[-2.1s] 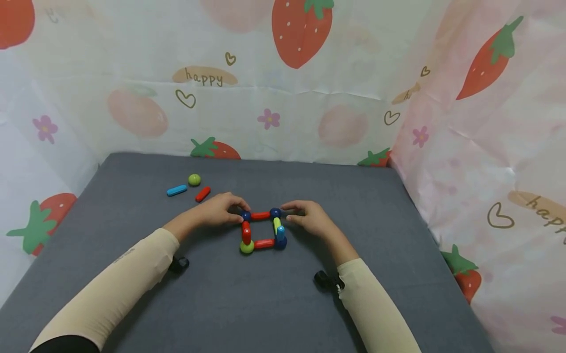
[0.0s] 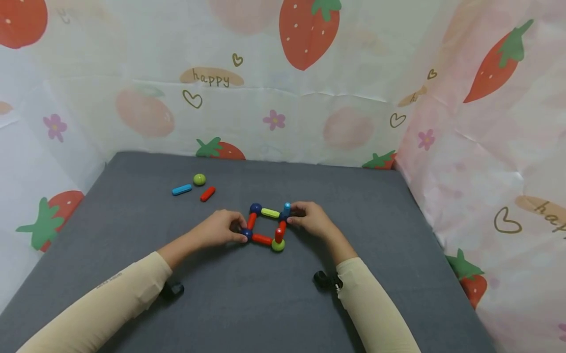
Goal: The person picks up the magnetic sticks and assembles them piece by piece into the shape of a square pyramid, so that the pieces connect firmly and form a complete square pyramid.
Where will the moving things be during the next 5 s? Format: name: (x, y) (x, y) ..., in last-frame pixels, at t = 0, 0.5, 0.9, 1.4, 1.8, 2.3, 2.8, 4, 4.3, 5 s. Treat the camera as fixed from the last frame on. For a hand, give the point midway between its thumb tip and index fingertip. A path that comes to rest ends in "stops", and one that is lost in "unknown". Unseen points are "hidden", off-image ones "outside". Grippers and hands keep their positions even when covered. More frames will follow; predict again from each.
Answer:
red magnetic stick: (208, 194) (208, 194) (208, 194) (208, 193) (209, 193) (208, 193) (209, 193) (224, 194) (230, 199) (245, 222)
left hand: (246, 231) (248, 236) (243, 227) (226, 201) (215, 191) (213, 193) (213, 194) (227, 194) (232, 199) (246, 221)

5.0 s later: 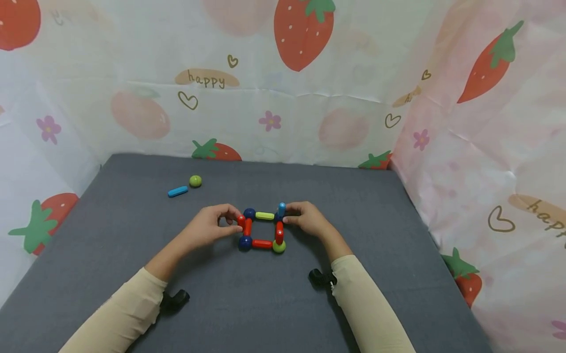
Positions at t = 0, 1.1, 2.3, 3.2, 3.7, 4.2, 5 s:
red magnetic stick: (241, 223) (245, 235) (245, 236) (244, 236) (243, 235) (251, 239) (274, 237)
left hand: (242, 222) (244, 234) (245, 234) (238, 210) (245, 212) (241, 217) (241, 232)
right hand: (278, 212) (272, 210) (280, 232) (275, 237) (275, 237) (277, 230) (279, 214)

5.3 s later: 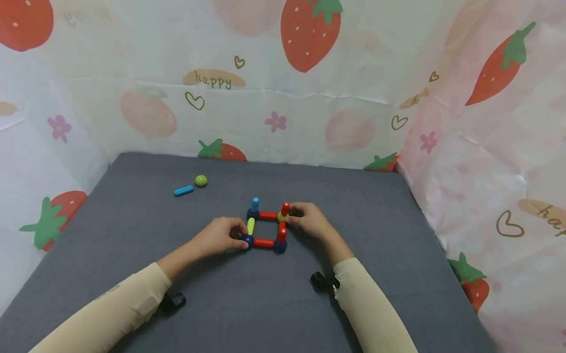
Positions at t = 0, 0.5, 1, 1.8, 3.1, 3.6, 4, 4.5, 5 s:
left hand: (247, 236) (249, 238) (247, 236) (223, 217) (192, 185) (191, 189) (191, 190) (193, 189) (196, 188)

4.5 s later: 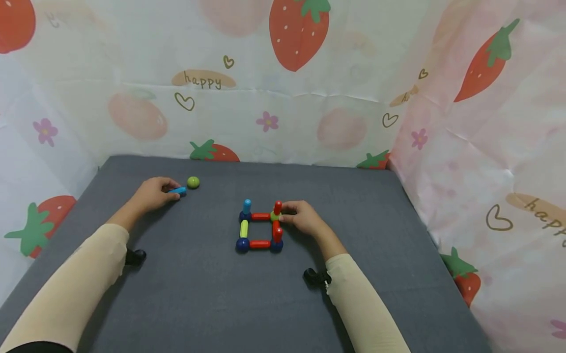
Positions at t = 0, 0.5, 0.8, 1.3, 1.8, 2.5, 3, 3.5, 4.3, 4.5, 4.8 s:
red magnetic stick: (279, 234) (278, 234) (278, 234) (278, 234) (279, 234) (276, 235) (276, 236) (275, 237) (270, 239) (268, 238) (266, 236)
light blue magnetic stick: (178, 191) (182, 189) (192, 191) (210, 201) (228, 218) (241, 235) stops
left hand: (185, 191) (188, 190) (197, 192) (214, 201) (231, 217) (241, 234) stops
right hand: (274, 212) (274, 212) (274, 212) (274, 212) (274, 212) (272, 212) (274, 211) (276, 226) (267, 236) (264, 234) (262, 233)

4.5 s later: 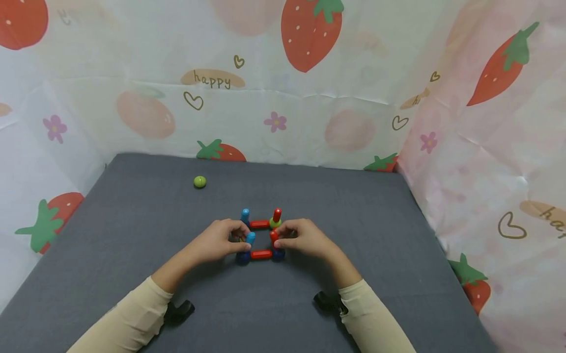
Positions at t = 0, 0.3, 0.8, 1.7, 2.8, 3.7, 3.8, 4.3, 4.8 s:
left hand: (250, 238) (251, 237) (253, 237) (249, 231) (246, 213) (253, 221) stops
right hand: (271, 236) (269, 234) (267, 235) (274, 228) (274, 212) (267, 218) stops

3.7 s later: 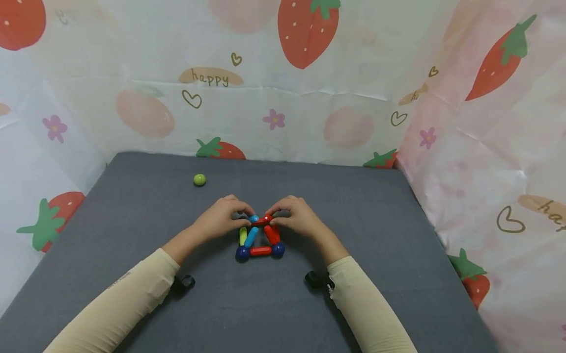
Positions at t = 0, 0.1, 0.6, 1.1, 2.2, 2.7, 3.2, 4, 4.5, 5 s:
left hand: (252, 218) (252, 219) (253, 219) (254, 218) (254, 219) (252, 219) (247, 216) (220, 179) (208, 175) (205, 178)
right hand: (266, 215) (266, 216) (266, 217) (266, 217) (283, 234) (277, 243) stops

